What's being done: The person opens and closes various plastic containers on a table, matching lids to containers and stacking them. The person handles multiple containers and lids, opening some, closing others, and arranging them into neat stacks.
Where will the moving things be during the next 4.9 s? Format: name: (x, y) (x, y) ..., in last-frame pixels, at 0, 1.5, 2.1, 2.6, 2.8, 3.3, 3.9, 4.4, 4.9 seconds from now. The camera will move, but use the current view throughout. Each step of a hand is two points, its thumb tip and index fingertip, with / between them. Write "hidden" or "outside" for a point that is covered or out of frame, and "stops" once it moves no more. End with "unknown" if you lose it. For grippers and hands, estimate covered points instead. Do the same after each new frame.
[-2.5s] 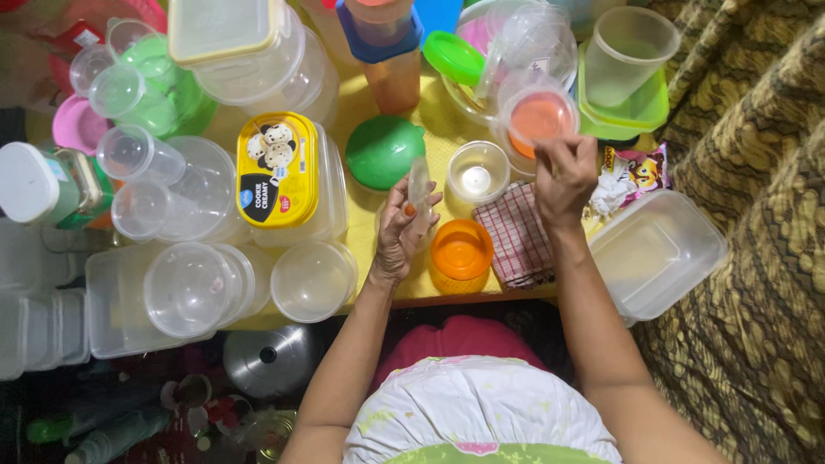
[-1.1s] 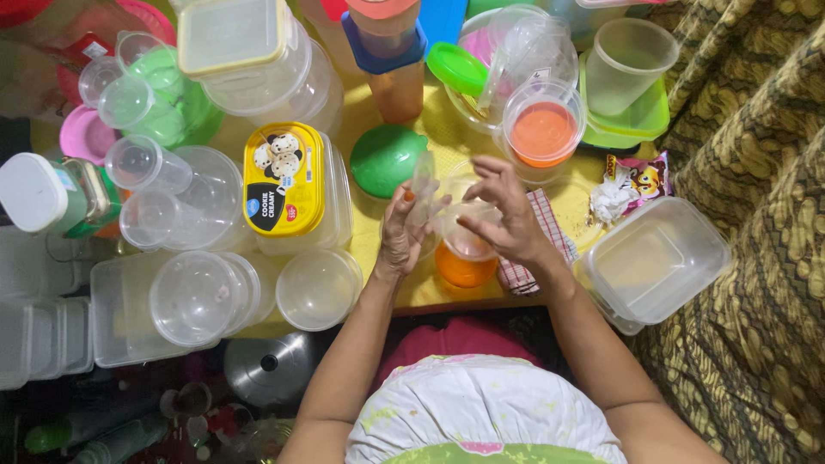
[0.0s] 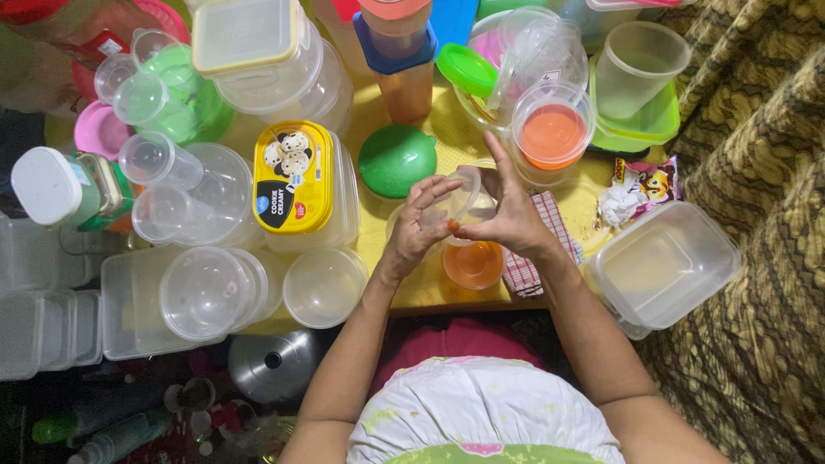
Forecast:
clear round tub lid: (447, 202) (361, 267) (333, 286) (310, 279) stops
large clear round lid: (553, 122) (553, 122) (553, 122) (554, 124) (554, 123) (574, 60) (580, 50) (586, 52) (545, 68)
bright green round lid: (467, 70) (467, 70) (467, 70) (467, 70) (467, 70) (467, 70) (467, 70) (483, 55) (483, 59)
left hand: (456, 230)/(457, 185) (324, 263)/(324, 243) (329, 268)/(328, 247) (392, 240)/(399, 217) (414, 235)/(423, 215) (438, 224)/(446, 205) (475, 133)/(470, 99) (515, 76)/(508, 55) (471, 61)/(470, 37)
right hand: (457, 234)/(489, 136) (368, 268)/(359, 246) (358, 282)/(346, 254) (522, 171)/(529, 149) (538, 172)/(538, 155) (609, 88)/(614, 77) (620, 65)/(624, 56) (642, 48)/(644, 28) (583, 24)/(561, 20)

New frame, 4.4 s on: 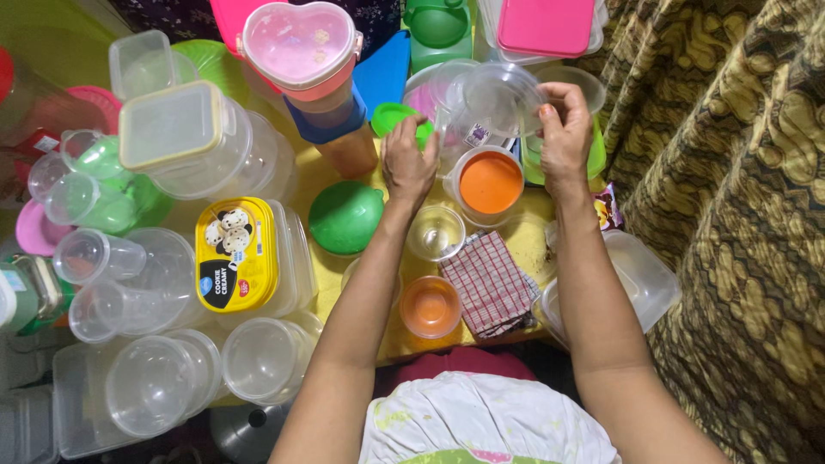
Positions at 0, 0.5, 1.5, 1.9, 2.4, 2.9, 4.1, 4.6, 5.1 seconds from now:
large clear round lid: (503, 103) (471, 117) stops
small clear round lid: hidden (409, 127) (452, 141) (482, 119) (462, 125) (448, 144) stops
bright green round lid: (400, 122) (401, 127) (402, 121) (395, 85) (415, 87) (420, 107) (411, 118) stops
orange round lid: (491, 182) (491, 182) (491, 182) (491, 182) (491, 182) (491, 182) (399, 235) (435, 233) (496, 201)
left hand: (434, 139)/(424, 120) (390, 129)/(385, 107) (408, 151)/(402, 130) (412, 115)/(398, 114) (424, 110)/(412, 108) (406, 158)/(410, 138) (376, 250)/(371, 224) (407, 249)/(397, 217) (412, 283)/(414, 283)
right hand: (543, 107)/(540, 91) (487, 88)/(467, 85) (470, 134)/(467, 112) (498, 113)/(501, 94) (461, 142)/(468, 114) (475, 154)/(478, 129) (398, 289)/(400, 192) (445, 242)/(455, 186) (499, 212)/(524, 176)

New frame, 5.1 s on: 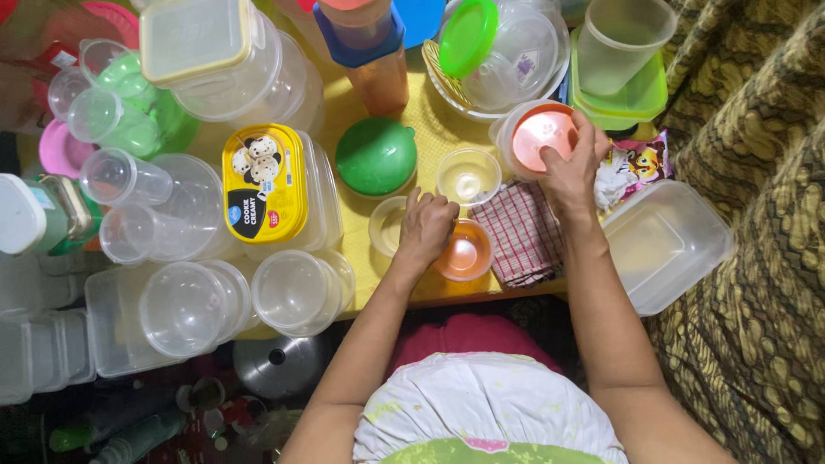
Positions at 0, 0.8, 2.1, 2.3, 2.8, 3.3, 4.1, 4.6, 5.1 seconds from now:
small clear plastic cup: (464, 249) (444, 196) (386, 173) (382, 177) (446, 159) (449, 164) (446, 168) hidden hidden
small clear plastic bowl: (468, 177) (468, 177) (394, 174) (390, 178) (447, 163) (449, 166) (446, 171) hidden hidden
frosted plastic cup: (392, 226) (392, 226) (392, 226) (392, 226) (392, 226) (392, 226) (445, 234) (453, 152) (468, 144)
translucent orange bowl: (464, 251) (464, 251) (468, 219) (460, 187) (450, 190) (449, 186) (462, 178) stops
left hand: (450, 219)/(451, 220) (409, 186)/(408, 173) (379, 182)/(369, 166) (375, 181)/(366, 167) (413, 165)/(406, 145) (416, 177)/(413, 147) (420, 214)/(421, 205) (425, 155)/(410, 139) (443, 156)/(425, 140)
right hand: (547, 150)/(579, 111) (473, 200)/(475, 193) (488, 200)/(485, 187) (488, 177)/(491, 163) (489, 176)/(490, 155) (490, 175)/(486, 157) (524, 167)/(575, 110) (600, 134)/(613, 109) (591, 149)/(601, 126)

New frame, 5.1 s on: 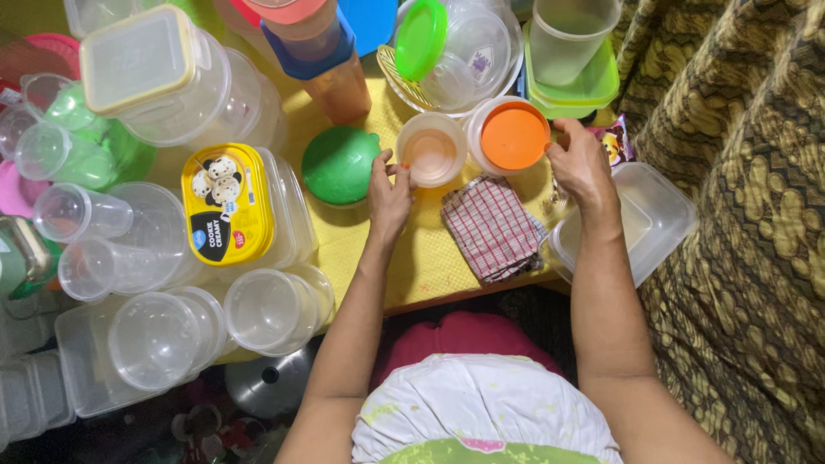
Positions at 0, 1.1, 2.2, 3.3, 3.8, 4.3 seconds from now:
frosted plastic cup: (431, 150) (426, 159) (424, 158) (368, 167) stops
translucent orange bowl: (432, 174) (432, 174) (426, 186) (400, 179) stops
orange round lid: (514, 135) (502, 132) (491, 128) stops
pink heart-shaped container: (294, 12) (294, 12) (294, 12) outside outside (170, 72)
left hand: (405, 164)/(387, 149) (415, 200)/(416, 184) (412, 199)/(401, 170) (246, 14)/outside (205, 61)/(167, 4) (135, 112)/(70, 86)
right hand: (549, 145)/(557, 121) (504, 166)/(504, 158) (444, 202)/(448, 188) outside outside (211, 37)/(197, 12)

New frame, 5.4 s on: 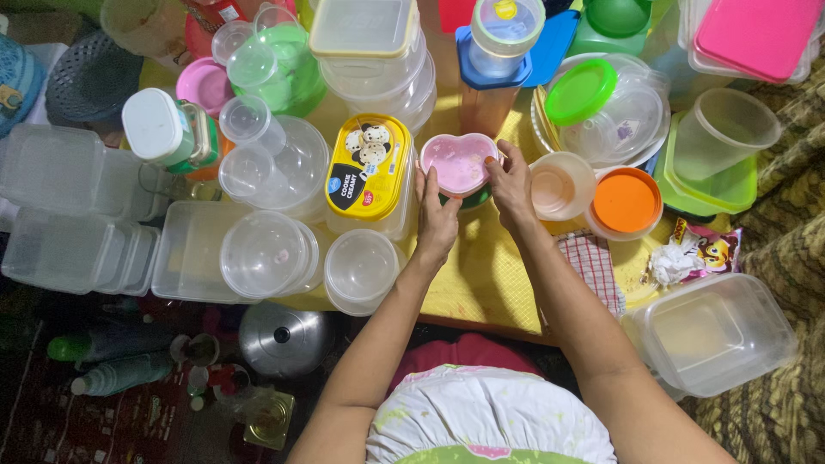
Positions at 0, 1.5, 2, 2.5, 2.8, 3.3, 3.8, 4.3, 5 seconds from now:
pink heart-shaped container: (459, 164) (445, 110) (344, 149) (348, 150) stops
rectangular container with cream-rimmed lid: (362, 26) (362, 26) (362, 26) (362, 26) (352, 25) (361, 3) (467, 116) (457, 158) (460, 189)
left hand: (458, 198)/(432, 165) (464, 185)/(428, 142) (341, 187)/(308, 161) (341, 161)/(292, 132) (318, 64)/(301, 41) (325, 39)/(315, 15) (457, 163)/(419, 122) (447, 186)/(424, 158) (460, 227)/(437, 196)
right hand: (488, 157)/(499, 141) (468, 129)/(491, 84) (366, 134)/(366, 100) (407, 109)/(405, 81) (415, 41)/(426, 9) (402, 31)/outside (519, 116)/(523, 84) (491, 169)/(491, 139) (493, 202)/(500, 151)

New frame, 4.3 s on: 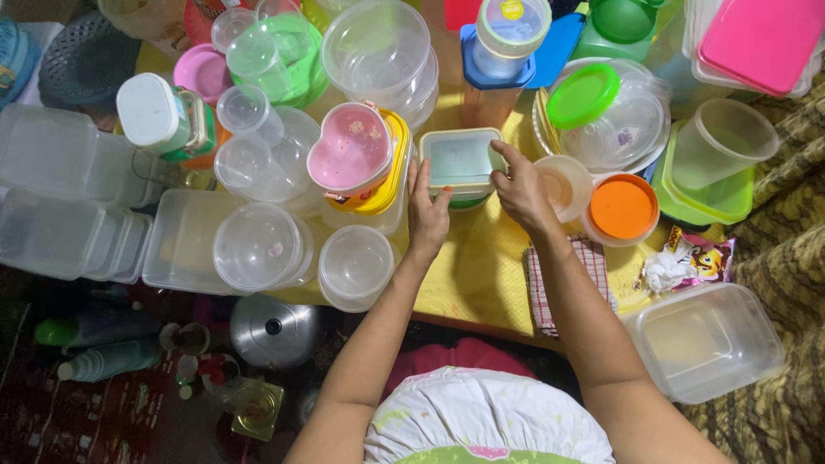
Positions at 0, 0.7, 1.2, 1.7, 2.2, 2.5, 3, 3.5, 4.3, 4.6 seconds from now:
rectangular container with cream-rimmed lid: (460, 161) (461, 193) (443, 263) (445, 259) (458, 261) stops
small round container with yellow valve: (513, 21) (513, 21) (513, 21) (513, 21) (513, 21) (524, 22) (516, 94) (463, 224) (445, 251) (446, 251)
left hand: (448, 188)/(426, 160) (460, 232)/(438, 199) (444, 292)/(428, 258) (452, 292)/(431, 249) (495, 145)/(470, 95) (491, 46)/(476, 20) (486, 135)/(474, 94) (444, 223)/(437, 202) (434, 249)/(414, 221) (439, 255)/(414, 224)
right hand: (494, 174)/(495, 143) (494, 208)/(504, 157) (476, 284)/(483, 237) (478, 260)/(486, 227) (554, 80)/(575, 51) (550, 29)/outside (537, 119)/(555, 78) (479, 230)/(487, 203) (481, 247)/(483, 232) (482, 244)/(487, 227)

